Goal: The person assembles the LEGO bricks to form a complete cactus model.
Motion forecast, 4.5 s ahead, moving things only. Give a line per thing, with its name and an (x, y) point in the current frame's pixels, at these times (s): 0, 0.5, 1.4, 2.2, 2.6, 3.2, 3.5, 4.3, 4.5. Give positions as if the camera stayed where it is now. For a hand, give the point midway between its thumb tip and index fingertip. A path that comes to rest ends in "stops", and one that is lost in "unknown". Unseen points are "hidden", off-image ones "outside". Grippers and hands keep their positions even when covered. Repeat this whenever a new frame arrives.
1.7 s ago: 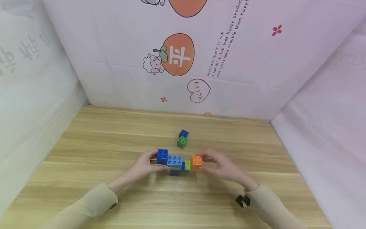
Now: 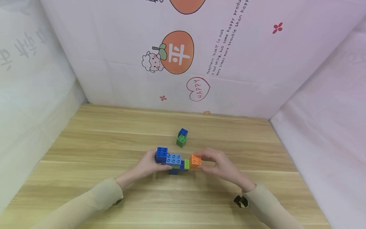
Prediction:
right hand: (201, 162) (200, 163) (200, 163) (201, 162) (200, 162) (201, 162) (204, 155) (200, 144) (198, 143)

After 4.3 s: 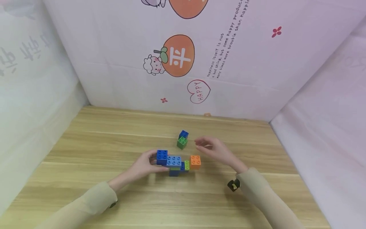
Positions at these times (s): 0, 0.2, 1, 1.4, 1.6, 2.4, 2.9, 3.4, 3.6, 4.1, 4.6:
green LEGO brick: (182, 142) (182, 142) (181, 143) (181, 142) (182, 142) (183, 143) (185, 141) (183, 146) (181, 149) (179, 155) (178, 156)
right hand: (201, 146) (198, 144) (190, 144) (189, 145) (188, 145) (190, 144) (193, 142) (191, 147) (190, 150) (187, 155) (186, 157)

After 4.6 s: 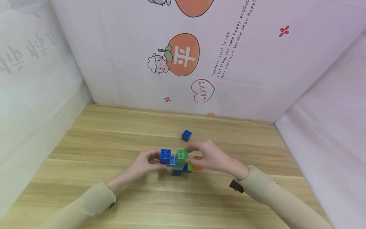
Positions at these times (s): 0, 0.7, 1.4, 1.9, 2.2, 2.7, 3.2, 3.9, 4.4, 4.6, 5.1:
right hand: (190, 157) (187, 157) (187, 159) (187, 159) (187, 158) (187, 159) (187, 159) (195, 147) (199, 135) stops

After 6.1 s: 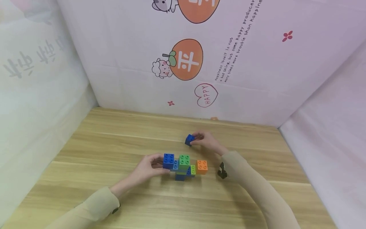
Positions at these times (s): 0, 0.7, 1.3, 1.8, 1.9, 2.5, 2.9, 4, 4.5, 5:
blue LEGO brick: (190, 140) (192, 143) (191, 146) (193, 143) (193, 144) (191, 149) (189, 153) (187, 156) stops
right hand: (197, 140) (199, 142) (199, 145) (201, 143) (201, 143) (200, 149) (198, 152) (195, 156) stops

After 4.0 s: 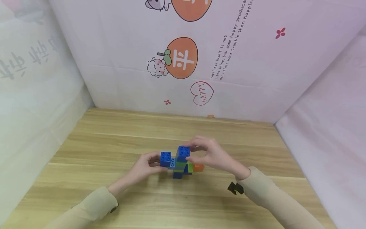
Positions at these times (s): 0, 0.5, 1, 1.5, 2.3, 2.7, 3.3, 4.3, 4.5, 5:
right hand: (190, 154) (191, 154) (191, 154) (190, 155) (190, 154) (191, 154) (208, 160) (208, 165) stops

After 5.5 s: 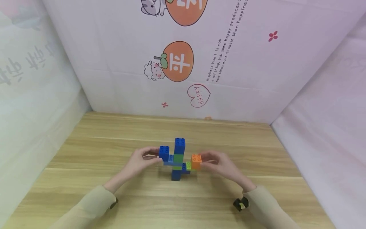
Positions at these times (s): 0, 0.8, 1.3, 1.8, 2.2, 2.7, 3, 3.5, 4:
LEGO cactus assembly: (177, 163) (178, 157) stops
orange LEGO brick: (196, 161) (195, 155) (194, 153) (193, 152) (192, 152) stops
green LEGO brick: (178, 158) (179, 149) (178, 146) (177, 144) (176, 144) (175, 145) stops
blue LEGO brick: (180, 146) (179, 137) (179, 134) (177, 134) (176, 134) (175, 136) stops
left hand: (167, 155) (167, 147) (167, 145) (167, 145) (167, 146) (167, 147) stops
right hand: (204, 160) (203, 153) (202, 151) (201, 150) (200, 151) (199, 151) (199, 152) stops

